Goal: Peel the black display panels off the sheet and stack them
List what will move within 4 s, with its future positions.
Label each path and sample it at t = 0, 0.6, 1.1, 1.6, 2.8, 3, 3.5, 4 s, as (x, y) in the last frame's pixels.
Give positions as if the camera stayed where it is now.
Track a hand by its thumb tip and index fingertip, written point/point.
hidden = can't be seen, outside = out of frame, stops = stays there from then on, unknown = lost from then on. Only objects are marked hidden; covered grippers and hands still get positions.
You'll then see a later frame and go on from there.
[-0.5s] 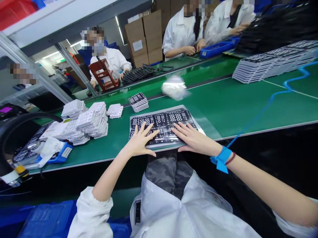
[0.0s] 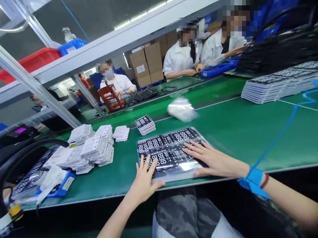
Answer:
black display panel: (151, 147) (155, 144) (162, 135) (172, 123) (176, 115) stops
left hand: (162, 181)/(156, 160) (161, 157)/(150, 133) (158, 157)/(148, 133) (129, 130)/(124, 129) (144, 122)/(149, 118) (146, 120)/(149, 110) (150, 124)/(144, 107) (150, 126)/(144, 112)
right hand: (193, 174)/(182, 151) (157, 140)/(157, 139) (172, 116)/(171, 121) (173, 116)/(176, 122) (179, 109)/(182, 115) (180, 108)/(182, 116) (180, 109)/(181, 115) (181, 108)/(183, 113)

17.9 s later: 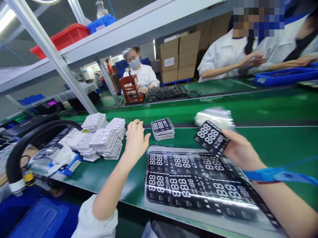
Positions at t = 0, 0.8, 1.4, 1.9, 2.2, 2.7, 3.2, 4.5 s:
black display panel: (212, 138) (202, 131) (197, 134) (192, 142) (192, 143) (192, 144) (191, 144) outside
white plastic display frame: hidden (142, 107) (190, 148) (188, 144) (188, 144) (191, 145) (190, 145) outside
left hand: (147, 134)/(145, 124) (158, 119)/(141, 98) (182, 132)/(201, 136) (176, 131)/(189, 128) (177, 131)/(189, 128) (175, 132)/(188, 128) (177, 131)/(188, 128) outside/(75, 230)
right hand: (219, 130)/(219, 133) (215, 129)/(216, 134) (206, 134)/(211, 137) (201, 140)/(209, 142) (201, 140)/(209, 142) (199, 142)/(206, 143) (198, 143)/(205, 144) unknown

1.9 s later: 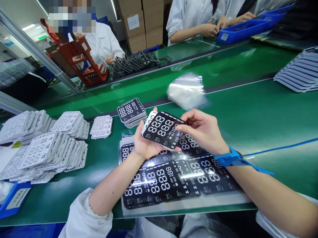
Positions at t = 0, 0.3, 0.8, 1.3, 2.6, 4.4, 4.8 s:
black display panel: (163, 130) (164, 130) (164, 131) (163, 132) outside (141, 112) (145, 110)
white plastic display frame: (160, 131) (161, 131) (163, 133) (163, 133) outside (142, 114) (144, 110)
left hand: (144, 118)/(159, 109) (145, 118)/(159, 110) (144, 119)/(158, 110) (146, 119)/(158, 110) outside (126, 92)/(145, 81) (146, 97)/(159, 95)

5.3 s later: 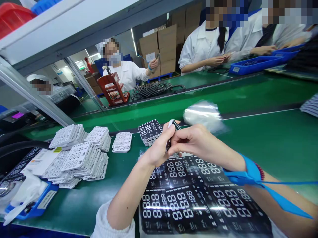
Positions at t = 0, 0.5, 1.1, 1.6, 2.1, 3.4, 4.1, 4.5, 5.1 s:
black display panel: (172, 132) (128, 119) (147, 126) (153, 128) (151, 130) (151, 130) (151, 130) (151, 130) hidden
black display panel: (183, 204) (183, 204) (183, 204) (183, 204) (183, 204) (178, 198) (233, 146) (196, 112) (173, 123)
white plastic display frame: (171, 132) (128, 121) (147, 128) (153, 130) (152, 133) (152, 133) (152, 133) (152, 133) hidden
white plastic display frame: (122, 141) (122, 141) (122, 141) (122, 141) (122, 141) (122, 141) (125, 141) (121, 114) (160, 136)
left hand: (174, 124)/(182, 121) (116, 109)/(127, 105) (146, 125)/(137, 118) (151, 126)/(139, 117) (194, 230)/(187, 169) (184, 212)/(178, 174) (131, 140)/(124, 136) (139, 127)/(118, 106) (145, 115)/(168, 111)
right hand: (165, 149)/(176, 154) (217, 101)/(217, 102) (188, 129)/(186, 123) (193, 207)/(178, 159) (196, 213)/(184, 170) (183, 201)/(177, 176) (258, 134)/(258, 142) (212, 116)/(219, 117) (183, 120)/(195, 120)

